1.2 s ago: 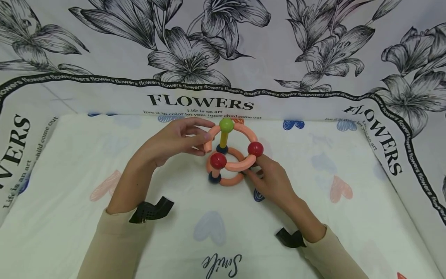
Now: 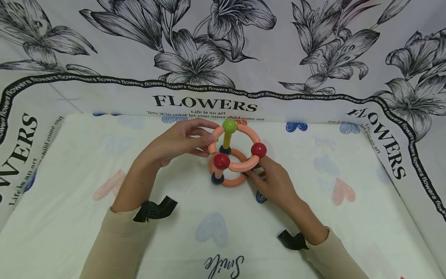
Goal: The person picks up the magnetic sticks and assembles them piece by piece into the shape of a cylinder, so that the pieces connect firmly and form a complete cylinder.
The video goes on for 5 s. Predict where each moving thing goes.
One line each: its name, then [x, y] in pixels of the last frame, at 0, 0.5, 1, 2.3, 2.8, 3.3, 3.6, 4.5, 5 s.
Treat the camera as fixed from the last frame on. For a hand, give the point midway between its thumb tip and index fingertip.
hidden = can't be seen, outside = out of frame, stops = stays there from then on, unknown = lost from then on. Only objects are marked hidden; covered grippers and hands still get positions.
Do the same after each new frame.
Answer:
right hand: [241, 169] [242, 170] [241, 169] [241, 169] [243, 165] [244, 164] [245, 164] [215, 177] [212, 171]

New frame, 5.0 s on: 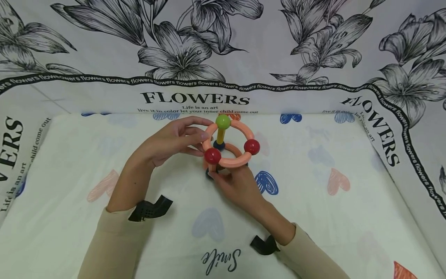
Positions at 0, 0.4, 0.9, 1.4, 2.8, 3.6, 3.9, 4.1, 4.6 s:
right hand: [205, 169] [212, 177] [266, 172] [256, 161] [244, 166] stops

